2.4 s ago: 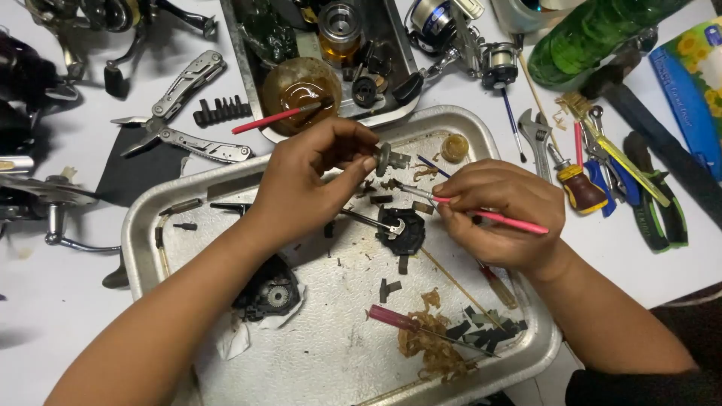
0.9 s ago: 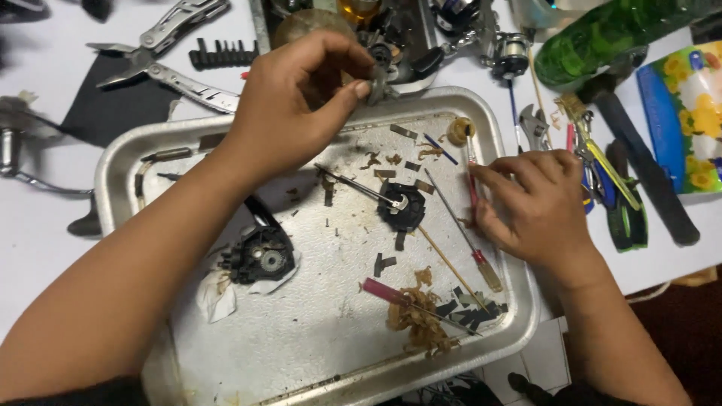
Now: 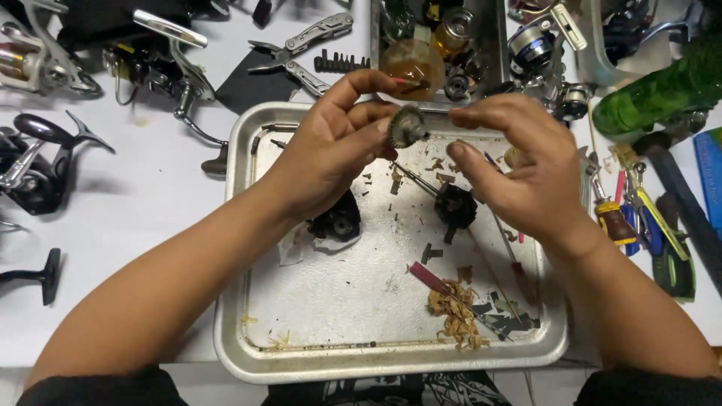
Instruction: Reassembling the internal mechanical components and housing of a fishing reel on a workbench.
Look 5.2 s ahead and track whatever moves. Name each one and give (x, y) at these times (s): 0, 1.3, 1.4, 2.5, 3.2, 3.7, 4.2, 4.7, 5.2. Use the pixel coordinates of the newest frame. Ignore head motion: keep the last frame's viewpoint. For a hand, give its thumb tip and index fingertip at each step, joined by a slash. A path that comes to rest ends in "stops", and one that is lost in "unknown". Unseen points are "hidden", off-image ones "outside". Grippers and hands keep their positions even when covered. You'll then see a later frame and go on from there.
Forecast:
round metal drive gear: (406, 127) (290, 124) (288, 123) (340, 169) (339, 171) (339, 169) (332, 159) (330, 157) (362, 166)
metal main shaft with slider block: (420, 182) (426, 172) (425, 169) (367, 229) (348, 224) (336, 223) (326, 220) stops
left hand: (391, 132)/(392, 90) (274, 132)/(265, 100) (271, 132)/(262, 99) (324, 172)/(320, 146) (326, 173)/(318, 146) (325, 171)/(318, 144) (319, 163)/(311, 138) (314, 160)/(306, 133) (353, 159)/(350, 129)
right hand: (453, 148)/(454, 124) (427, 180)/(427, 174) (423, 176)/(423, 170) (380, 235)/(381, 231) (354, 229)/(357, 224) (342, 230)/(340, 221) (343, 227)/(354, 208) (349, 170)/(356, 160) (446, 150)/(451, 141)

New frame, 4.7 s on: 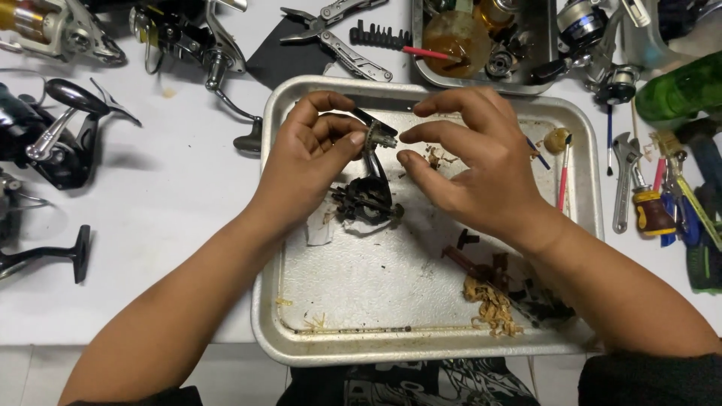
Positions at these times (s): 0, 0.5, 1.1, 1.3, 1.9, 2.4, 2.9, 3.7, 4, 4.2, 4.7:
round metal drive gear: (375, 136) (411, 146) stops
metal main shaft with slider block: (365, 203) (365, 203) (365, 203) (365, 203) (368, 205) (364, 203) (366, 204) (396, 205) (399, 207) (395, 207) (391, 214)
black fishing reel body with foot: (367, 194) (367, 194) (367, 194) (367, 194) (367, 194) (368, 198) (368, 197) (402, 196) (405, 199) (403, 198) (399, 205)
left hand: (361, 139)/(352, 109) (403, 138)/(400, 106) (415, 131)/(424, 113) (414, 135)/(420, 118) (334, 198)/(348, 182) (329, 200)/(340, 192) (332, 203)/(339, 194) (364, 216)/(370, 205) (377, 232)/(377, 205) (380, 235)/(374, 200) (379, 239)/(383, 196)
right hand: (401, 150)/(410, 139) (501, 132)/(506, 122) (530, 172)/(533, 160) (529, 172)/(531, 159) (431, 224)/(428, 212) (405, 220)/(408, 208) (407, 217)/(410, 203) (446, 209)/(436, 190) (448, 211)/(437, 192) (442, 210)/(434, 192) (434, 218)/(427, 206)

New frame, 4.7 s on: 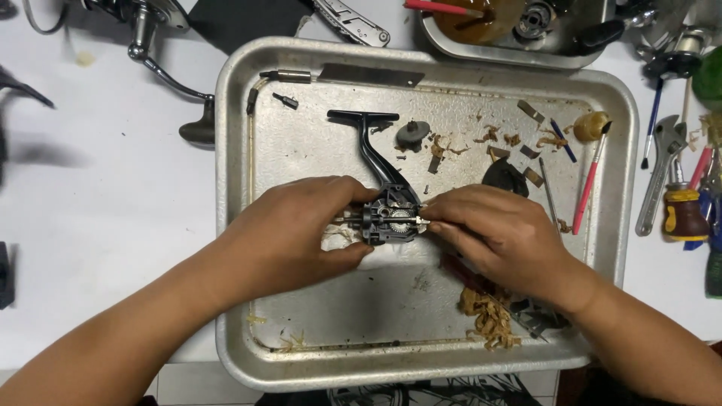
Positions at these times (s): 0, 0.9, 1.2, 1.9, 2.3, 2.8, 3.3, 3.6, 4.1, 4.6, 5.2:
metal main shaft with slider block: (381, 220) (376, 223) (373, 218) (357, 202) (357, 200) (360, 202) (360, 208) (362, 208) (365, 216) (366, 220) (367, 222)
black fishing reel body with foot: (391, 211) (397, 212) (395, 210) (391, 197) (389, 192) (393, 196) (397, 203) (398, 206) (401, 215) stops
screwdriver with maroon handle: (474, 283) (474, 283) (474, 283) (474, 283) (469, 277) (680, 227) (572, 205) (567, 212) (564, 222) (565, 233) (551, 233)
left hand: (366, 255)/(373, 201) (366, 247)/(370, 216) (366, 246)/(368, 207) (361, 241)/(364, 195) (358, 239)/(357, 186) (363, 243)/(364, 187) (363, 250)/(368, 197) (365, 251)/(370, 199) (363, 259)/(375, 206) (365, 261)/(377, 208) (367, 264)/(378, 210)
right hand: (432, 231)/(425, 216) (418, 241)/(417, 221) (422, 233)/(430, 216) (472, 221)/(478, 209) (459, 285)/(476, 275) outside (638, 219)/(663, 182) (623, 228)/(642, 193) (618, 235)/(627, 202) (618, 248)/(623, 215) (600, 243)/(603, 212)

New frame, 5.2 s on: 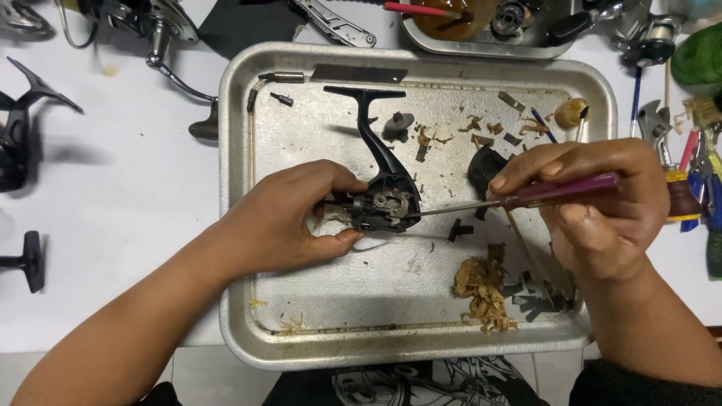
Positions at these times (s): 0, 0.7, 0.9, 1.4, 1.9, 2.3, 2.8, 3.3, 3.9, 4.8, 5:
black fishing reel body with foot: (388, 201) (385, 199) (386, 202) (397, 209) (401, 206) (401, 208) (403, 208) stops
screwdriver with maroon handle: (519, 200) (479, 232) (492, 257) stops
left hand: (356, 241)/(365, 191) (353, 237)/(362, 192) (353, 236)/(365, 194) (360, 242)/(374, 196) (338, 209)/(346, 193) (340, 205)/(349, 191) (340, 197)/(350, 188) (345, 206)/(352, 188) (339, 198)/(352, 187) (343, 209)/(352, 194) (345, 209)/(354, 195)
right hand: (562, 204)/(563, 175) (473, 225)/(463, 182) (456, 212)/(449, 169) (432, 218)/(413, 186) (437, 214)/(423, 185) (435, 216)/(422, 190) (436, 217)/(425, 188) (434, 218)/(421, 192) (433, 216)/(423, 192) (437, 210)/(424, 193) (437, 209)/(423, 190)

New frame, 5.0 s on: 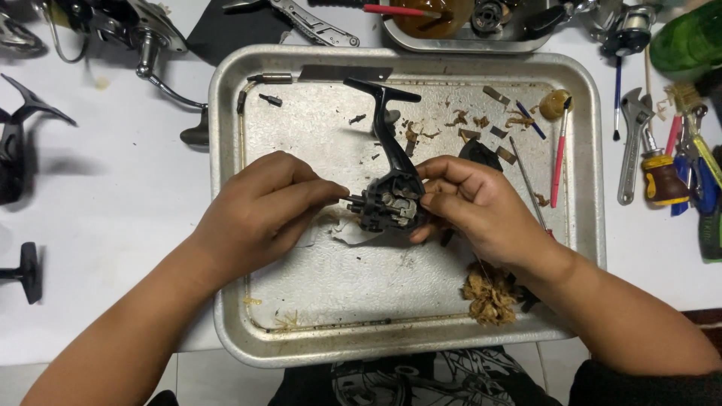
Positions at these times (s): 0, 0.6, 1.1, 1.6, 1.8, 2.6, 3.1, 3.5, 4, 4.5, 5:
metal main shaft with slider block: (357, 201) (358, 203) (356, 204) (360, 208) (360, 208) (399, 77) (435, 61) (391, 36) (463, 49) (443, 39) (420, 46)
black fishing reel body with foot: (393, 200) (392, 199) (393, 199) (395, 202) (396, 202) (442, 127) (456, 122) (397, 109) (419, 110) (385, 94) (372, 94)
left hand: (331, 202)/(339, 188) (337, 209)/(342, 190) (335, 213)/(341, 191) (335, 208)/(344, 194) (342, 209)/(346, 193) (436, 176)/(424, 84) (455, 157)/(457, 85) (386, 127)/(384, 55) (404, 109)/(419, 80) (374, 85)/(377, 71) (356, 88)/(368, 71)
right hand: (423, 201)/(409, 183) (422, 200)/(409, 183) (425, 201)/(411, 182) (418, 224)/(415, 182) (418, 221)/(414, 181) (443, 160)/(470, 114) (452, 151)/(472, 102) (505, 178)/(499, 137) (503, 163)/(483, 147) (455, 157)/(436, 140) (629, 91)/(612, 71)

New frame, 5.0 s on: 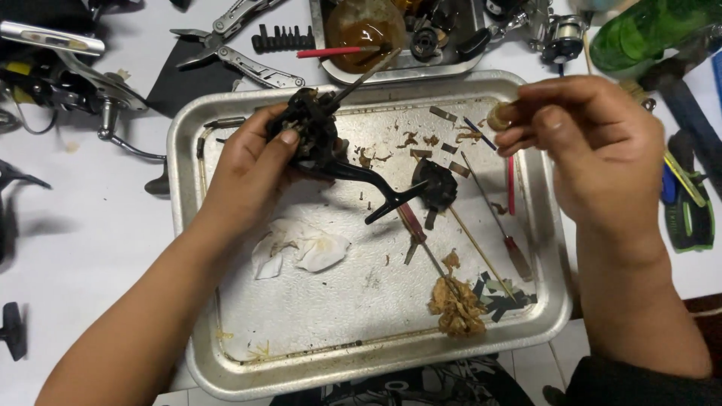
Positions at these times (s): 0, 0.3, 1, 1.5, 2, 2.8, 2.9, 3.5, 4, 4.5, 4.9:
round metal drive gear: (337, 151) (337, 151) (337, 151) (337, 151) (329, 152) (434, 99) (472, 93) (320, 214) (329, 208) stops
metal main shaft with slider block: (351, 88) (349, 92) (323, 73) (300, 68) (285, 114) (315, 137) (335, 153) hidden hidden hidden hidden
black fishing reel body with foot: (312, 135) (306, 133) (283, 120) (257, 125) (246, 153) (280, 173) (298, 186) (311, 214) stops
left hand: (294, 134)/(309, 114) (292, 130)/(302, 111) (273, 120)/(278, 104) (241, 122)/(257, 108) (231, 152)/(255, 135) (252, 178)/(286, 159) (285, 180)/(302, 181) (297, 207)/(325, 202) (294, 205)/(324, 208) (296, 203)/(325, 212) (292, 201)/(327, 199)
right hand: (537, 114)/(525, 95) (572, 94)/(558, 87) (610, 98)/(603, 95) (567, 109)/(563, 103) (319, 142)/(331, 131) (440, 91)/(437, 86) (484, 87)/(477, 85) (323, 222)/(323, 206) (336, 215)/(332, 201) (333, 214)/(331, 200) (330, 215)/(332, 199)

